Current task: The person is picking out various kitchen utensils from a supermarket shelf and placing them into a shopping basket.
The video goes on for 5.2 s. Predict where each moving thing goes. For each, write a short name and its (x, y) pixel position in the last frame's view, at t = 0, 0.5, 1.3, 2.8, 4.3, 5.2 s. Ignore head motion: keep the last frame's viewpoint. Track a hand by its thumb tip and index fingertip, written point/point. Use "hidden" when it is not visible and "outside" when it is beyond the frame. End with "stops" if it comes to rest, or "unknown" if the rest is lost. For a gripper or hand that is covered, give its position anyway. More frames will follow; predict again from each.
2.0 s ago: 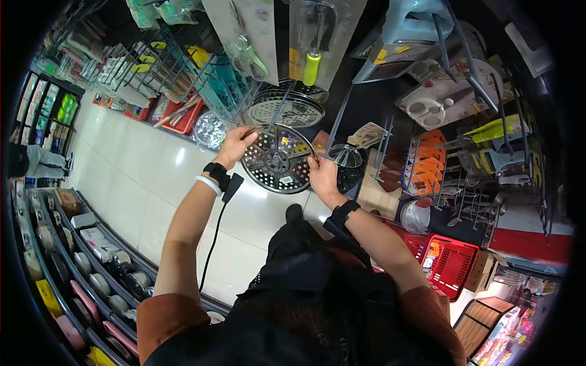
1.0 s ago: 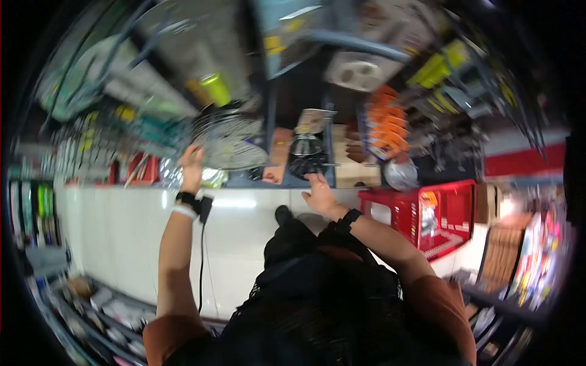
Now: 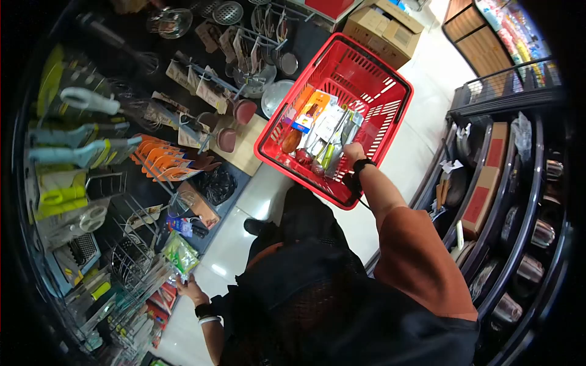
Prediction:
white-handled utensil on green and grey card: (342, 140) (337, 139) (126, 174) (73, 124) (76, 114) (76, 114)
long-handled steel skimmer: hidden hidden hidden hidden (336, 119) (241, 153)
left hand: (191, 275)/(178, 273) (209, 249)/(201, 238) (134, 178)/(115, 152) (69, 117)/(68, 142) (207, 184)/(201, 163) (181, 142)/(173, 116)
right hand: (345, 150)/(346, 151) (345, 145)/(347, 146) (214, 182)/(199, 163) (188, 146)/(169, 106) (321, 131)/(323, 134) (261, 172)/(259, 161)

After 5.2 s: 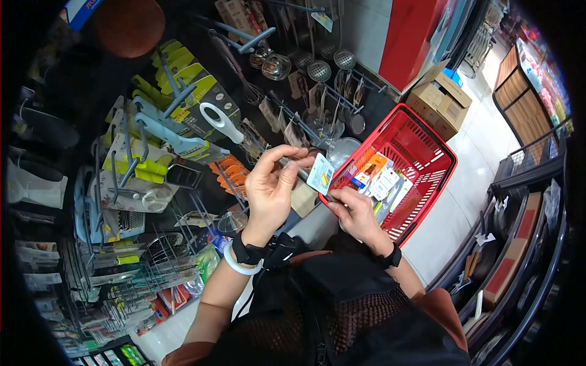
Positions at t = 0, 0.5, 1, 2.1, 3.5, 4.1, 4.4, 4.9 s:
long-handled steel skimmer: (322, 186) (323, 180) (336, 160) (351, 61) (333, 60) stops
steel ladle on white card: (379, 186) (379, 186) (379, 186) (379, 186) (379, 186) (379, 186) (379, 186) (391, 174)
left hand: (295, 164)/(294, 146) (272, 130)/(274, 125) (307, 104)/(306, 97) outside (357, 31)/(334, 5) (357, 124)/(349, 88) (325, 160)/(316, 131) (317, 178)/(314, 157)
right hand: (331, 204)/(332, 196) (338, 199)/(336, 189) (347, 185)/(345, 172) (363, 42)/outside (368, 59)/(378, 32) (367, 201)/(367, 200) (354, 203)/(355, 204) (368, 190)/(370, 187)

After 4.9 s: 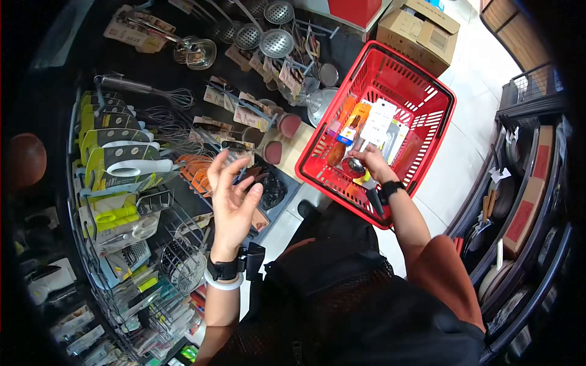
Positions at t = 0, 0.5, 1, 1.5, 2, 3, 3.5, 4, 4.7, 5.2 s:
steel ladle on white card: (368, 139) (147, 314) (139, 328) (119, 351) (145, 333) (166, 332) (181, 324) (187, 317) (218, 305) (242, 276)
left hand: (259, 185)/(249, 160) (282, 186)/(260, 153) (249, 196)/(241, 175) (228, 209)/(214, 190) (240, 189)/(228, 168) (282, 265)/(275, 230) (273, 255)/(273, 243) (280, 269)/(268, 240) (277, 262)/(264, 243) (271, 252)/(261, 236)
right hand: (354, 152)/(355, 148) (313, 195)/(297, 166) (299, 201)/(282, 172) (287, 232)/(287, 217) (293, 233)/(293, 223) (287, 231)/(287, 218) (282, 240)/(280, 227) (280, 240)/(275, 226) (284, 242)/(283, 229) (284, 239)/(282, 225)

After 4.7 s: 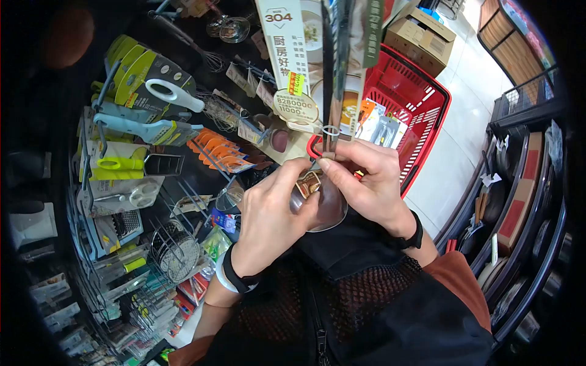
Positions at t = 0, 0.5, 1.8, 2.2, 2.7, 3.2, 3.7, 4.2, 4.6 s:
steel ladle on white card: (331, 114) (309, 105) (328, 92) (285, 67) (276, 27) (261, 17) (234, 14) (220, 11) (220, 11)
left hand: (313, 195)/(305, 168) (306, 186)/(300, 165) (289, 183)/(292, 160) (271, 44)/(263, 38) outside outside outside (284, 60)/(256, 29) (264, 150)/(248, 126)
right hand: (328, 161)/(329, 147) (331, 155)/(329, 142) (319, 129)/(316, 128) (301, 104)/(297, 95) (295, 58)/(291, 47) (290, 49)/(289, 37) (355, 97)/(358, 79) (362, 146)/(363, 140) (346, 134)/(347, 129)

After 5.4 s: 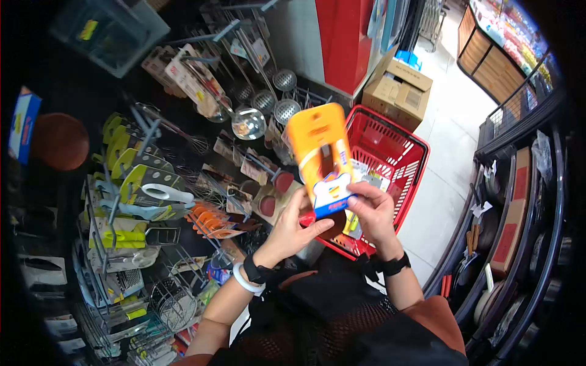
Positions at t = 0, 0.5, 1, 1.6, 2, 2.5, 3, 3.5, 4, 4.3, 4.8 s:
wooden rice paddle on orange card: (325, 169) (193, 172) hidden hidden hidden (62, 160) stops
left hand: (329, 221)/(317, 189) (238, 234)/(224, 196) unknown
right hand: (350, 201)/(348, 189) (251, 222)/(233, 198) unknown

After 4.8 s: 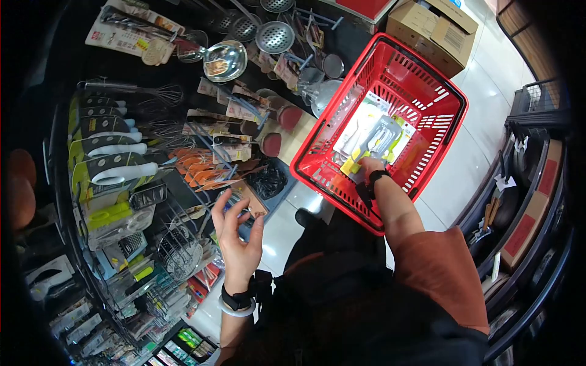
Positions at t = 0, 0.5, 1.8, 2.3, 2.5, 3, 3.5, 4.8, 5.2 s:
lime-handled peeler on grey card: (374, 149) (360, 144) (124, 326) (162, 315) (165, 315) (150, 313) (146, 309) (139, 292) (139, 292)
left hand: (259, 220)/(249, 202) (224, 253)/(213, 239) (134, 336)/(123, 327) (164, 317)/(159, 314) (167, 318)/(162, 315) (152, 320)/(145, 315) (146, 317)/(141, 312) (178, 285)/(168, 281) (202, 260)/(189, 251)
right hand: (366, 174)/(364, 162) (373, 148)/(374, 145) (180, 317)/(139, 315) (198, 314)/(170, 310) (199, 316)/(173, 312) (184, 316)/(159, 314) (181, 313)/(156, 309) (324, 207)/(333, 188) (384, 165)/(387, 164)

